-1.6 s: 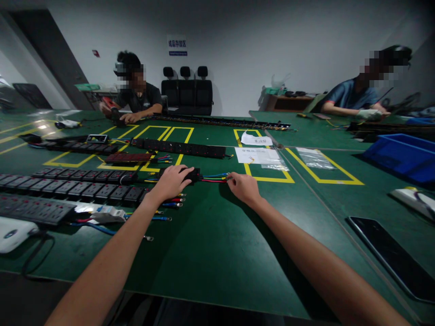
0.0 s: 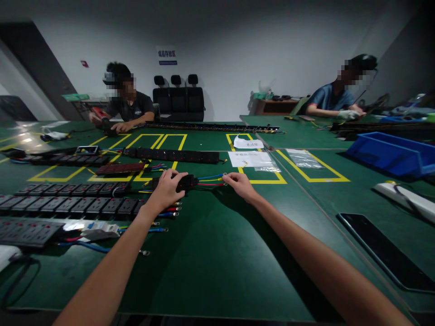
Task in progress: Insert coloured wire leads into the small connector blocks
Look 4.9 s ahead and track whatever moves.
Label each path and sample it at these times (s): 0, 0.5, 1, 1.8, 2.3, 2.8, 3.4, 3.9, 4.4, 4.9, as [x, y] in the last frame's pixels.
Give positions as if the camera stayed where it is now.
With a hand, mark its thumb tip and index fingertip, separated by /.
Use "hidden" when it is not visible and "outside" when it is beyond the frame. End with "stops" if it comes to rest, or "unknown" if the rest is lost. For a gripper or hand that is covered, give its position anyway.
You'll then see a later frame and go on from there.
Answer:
right hand: [222, 177]/[223, 183] [230, 176]/[232, 180] [229, 172]/[227, 177] [228, 178]/[229, 181] stops

